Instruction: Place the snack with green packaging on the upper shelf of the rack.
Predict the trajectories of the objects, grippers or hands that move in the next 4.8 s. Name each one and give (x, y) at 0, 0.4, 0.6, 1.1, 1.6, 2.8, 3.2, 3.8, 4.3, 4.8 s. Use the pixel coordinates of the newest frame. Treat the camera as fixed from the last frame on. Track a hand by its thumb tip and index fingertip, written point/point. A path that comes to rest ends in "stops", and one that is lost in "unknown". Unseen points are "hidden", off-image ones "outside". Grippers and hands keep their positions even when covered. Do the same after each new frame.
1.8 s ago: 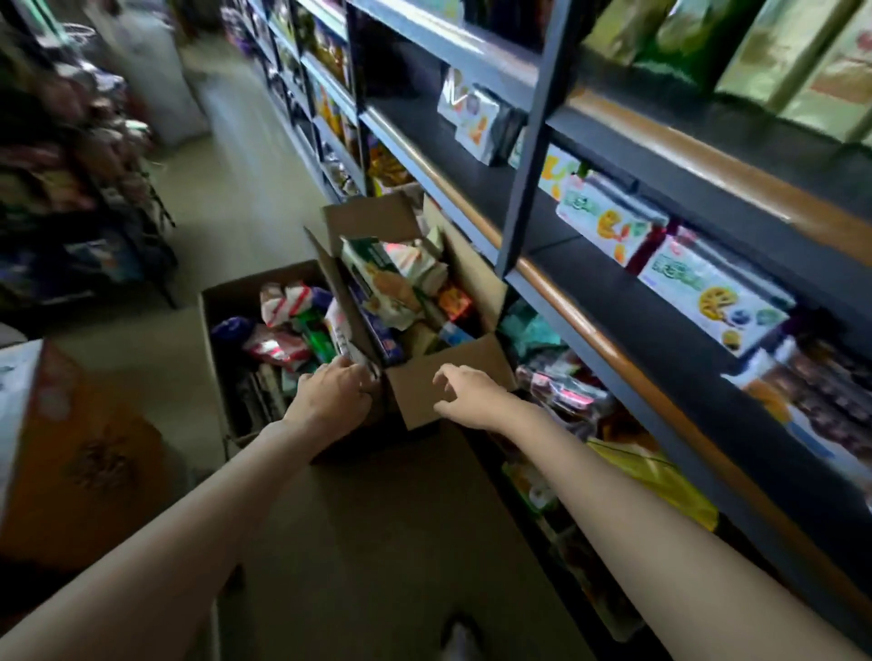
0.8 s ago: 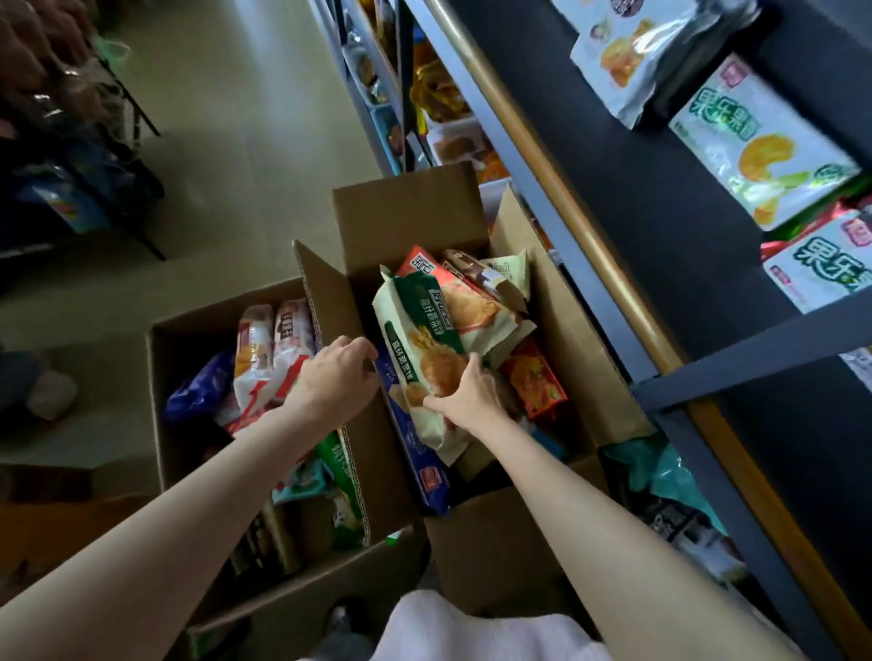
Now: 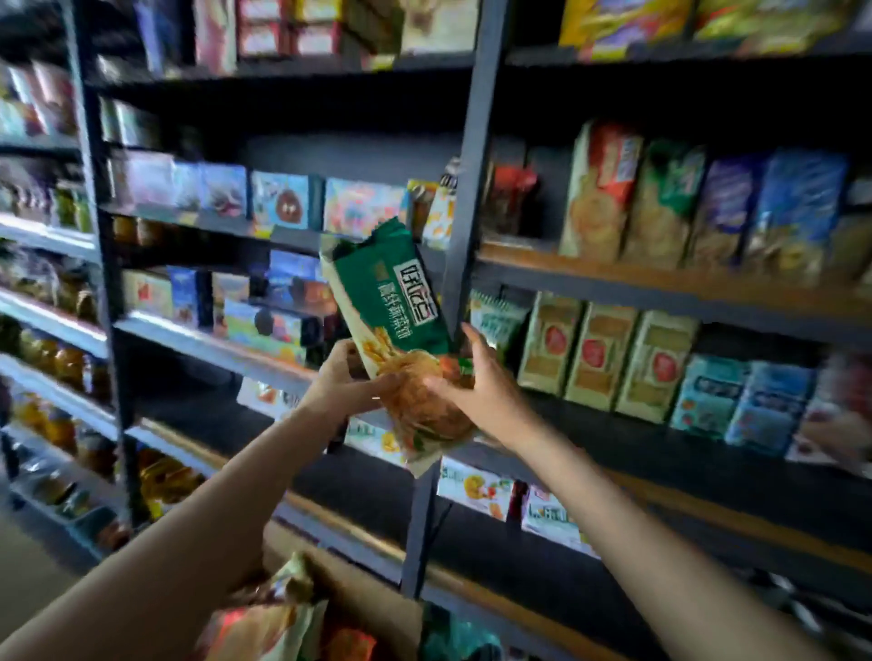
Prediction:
green biscuit pack: (398, 341) (606, 176) (717, 72) (708, 160) (671, 198) (668, 190) stops
red biscuit pack: (266, 614) (266, 614) (266, 614) (266, 614) (266, 614) (266, 614) (266, 614) (230, 625) (254, 624) (355, 410)
left hand: (408, 385)/(378, 359) (569, 239)/(565, 177) (646, 147)/(612, 110) (663, 192)/(673, 177) (641, 185)/(649, 164) (428, 287)/(431, 285) (192, 600)/(190, 597) outside (238, 606)/(216, 652) (339, 397)/(330, 419)
right hand: (421, 377)/(455, 320) (606, 228)/(642, 172) (710, 134)/(773, 68) (719, 196)/(751, 149) (683, 204)/(714, 190) (492, 288)/(486, 254) (328, 609)/(323, 556) (259, 657)/(243, 595) (242, 619)/(281, 558) (367, 414)/(396, 382)

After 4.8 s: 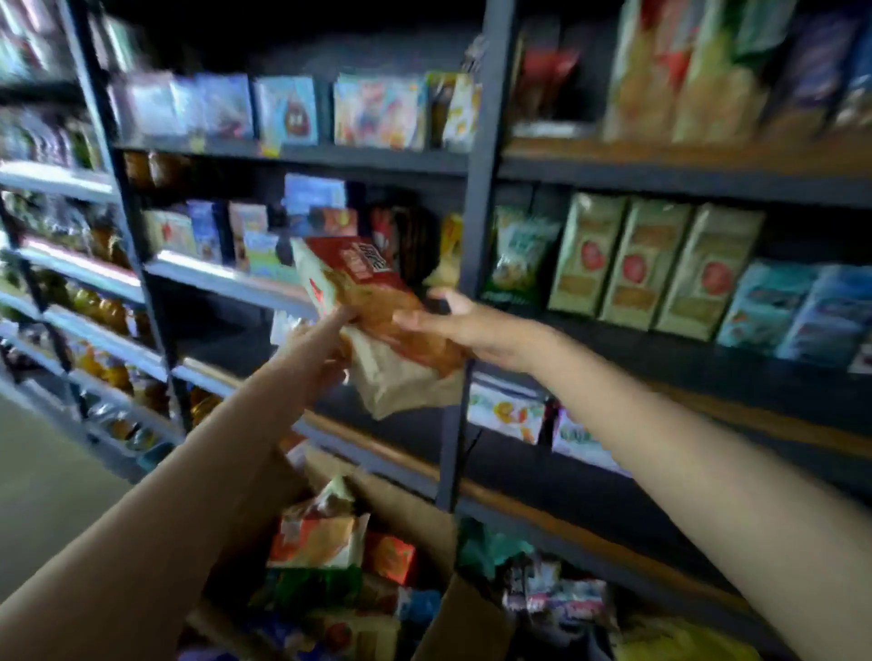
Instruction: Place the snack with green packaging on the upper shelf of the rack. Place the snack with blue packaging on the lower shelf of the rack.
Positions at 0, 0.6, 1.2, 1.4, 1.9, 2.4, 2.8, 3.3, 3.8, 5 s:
red biscuit pack: (381, 320) outside (679, 11) (674, 44) (676, 48) (699, 28) stops
blue wafer pack: (322, 633) (322, 633) (322, 633) (322, 633) (322, 633) (322, 633) (322, 633) (322, 633) (326, 604) outside
left hand: (363, 303)/(357, 330) outside (635, 44)/(633, 9) (632, 77)/(633, 24) (623, 88)/outside (507, 107)/(506, 73) (268, 463)/(257, 460) (181, 607)/(184, 596) (224, 583)/(230, 566) outside
right hand: (393, 318)/(422, 292) outside (656, 57)/(680, 40) (669, 58)/(684, 51) (679, 67)/(729, 1) (591, 74)/(599, 5) (366, 472)/(356, 427) (296, 617)/(314, 594) (312, 617)/(327, 610) outside

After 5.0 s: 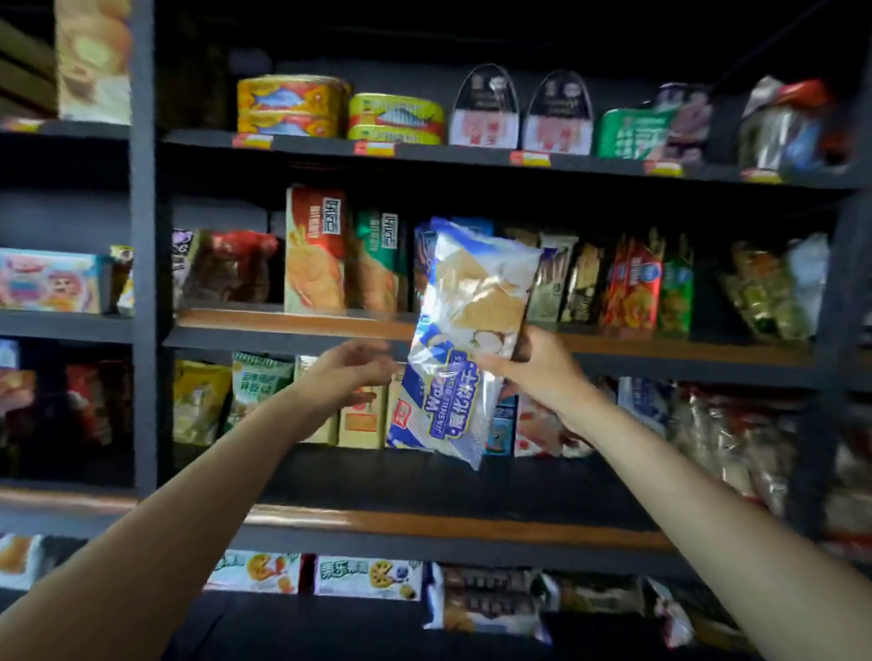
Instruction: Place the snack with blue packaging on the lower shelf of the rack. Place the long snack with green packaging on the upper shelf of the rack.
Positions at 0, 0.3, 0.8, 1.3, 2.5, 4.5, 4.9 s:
blue wafer pack: (461, 341) (536, 334) (674, 258) (542, 410) (677, 432) hidden hidden
left hand: (401, 370)/(396, 352) (482, 356)/(483, 353) (481, 354)/(485, 347) (477, 432)/(475, 418) (663, 445)/(643, 423) outside outside
right hand: (473, 364)/(482, 345) (547, 351)/(546, 338) (661, 305)/(678, 296) (572, 436)/(580, 404) (700, 432)/(722, 408) outside outside

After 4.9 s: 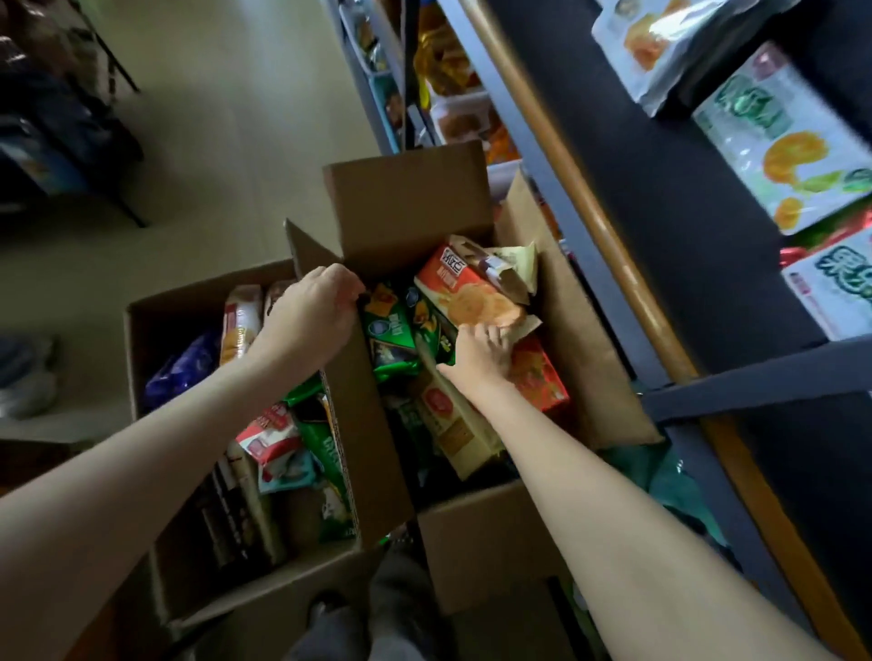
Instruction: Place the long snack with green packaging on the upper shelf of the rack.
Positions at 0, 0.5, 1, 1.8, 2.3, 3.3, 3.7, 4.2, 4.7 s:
long green chip box: (431, 324) (445, 345) (542, 259) hidden hidden hidden hidden hidden hidden
left hand: (344, 297)/(358, 282) (385, 336)/(385, 309) (567, 287)/(536, 330) unknown
right hand: (439, 363)/(464, 328) (451, 337)/(462, 325) (682, 469)/(647, 460) unknown

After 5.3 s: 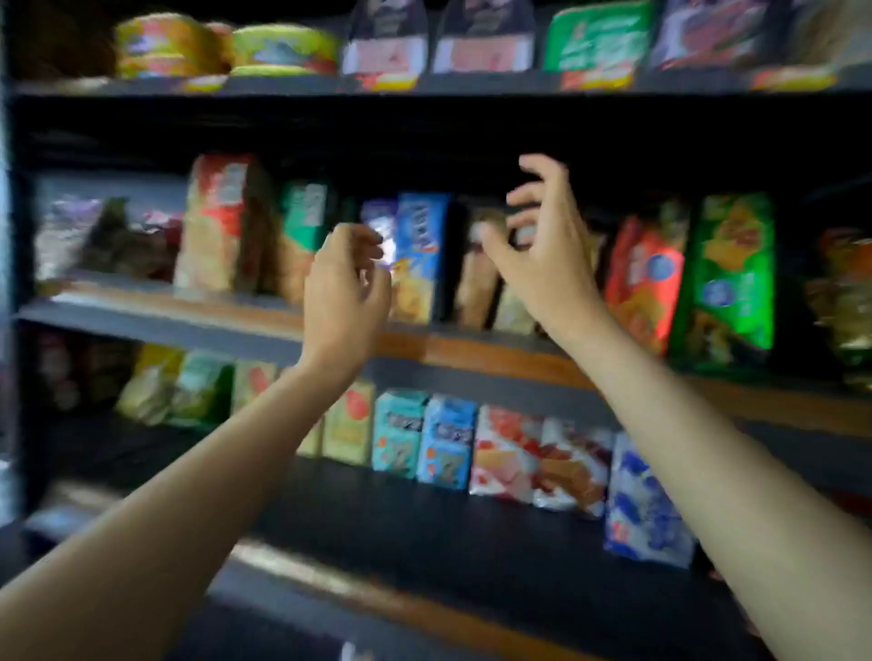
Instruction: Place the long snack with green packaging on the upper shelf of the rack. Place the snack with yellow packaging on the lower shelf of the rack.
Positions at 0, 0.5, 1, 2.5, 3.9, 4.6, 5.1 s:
red biscuit pack: hidden outside outside outside (109, 179) (159, 220) (110, 206)
left hand: (371, 267)/(376, 240) outside outside outside (83, 212)/(80, 172) (131, 235)/(145, 187) outside
right hand: (477, 226)/(516, 167) outside outside outside (113, 229)/(150, 196) (153, 227)/(213, 212) outside

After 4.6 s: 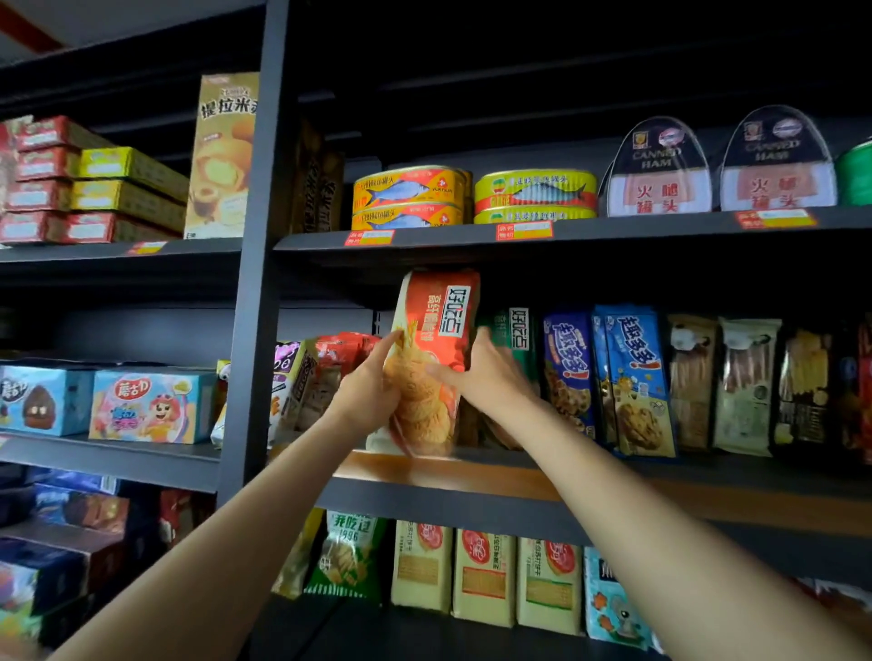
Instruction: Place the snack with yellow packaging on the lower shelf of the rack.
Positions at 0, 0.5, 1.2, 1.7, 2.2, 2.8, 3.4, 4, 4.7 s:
red biscuit pack: (432, 361) (432, 343) stops
yellow cracker pack: outside outside outside outside outside (361, 652) outside (485, 611) (466, 583)
left hand: (388, 377)/(394, 324) (178, 498)/(186, 452) outside outside outside outside outside outside/(429, 606) (446, 643)/(442, 576)
right hand: (420, 368)/(460, 343) (297, 435)/(308, 371) outside outside outside outside/(470, 580) outside/(622, 649) outside/(538, 594) (477, 591)/(491, 570)

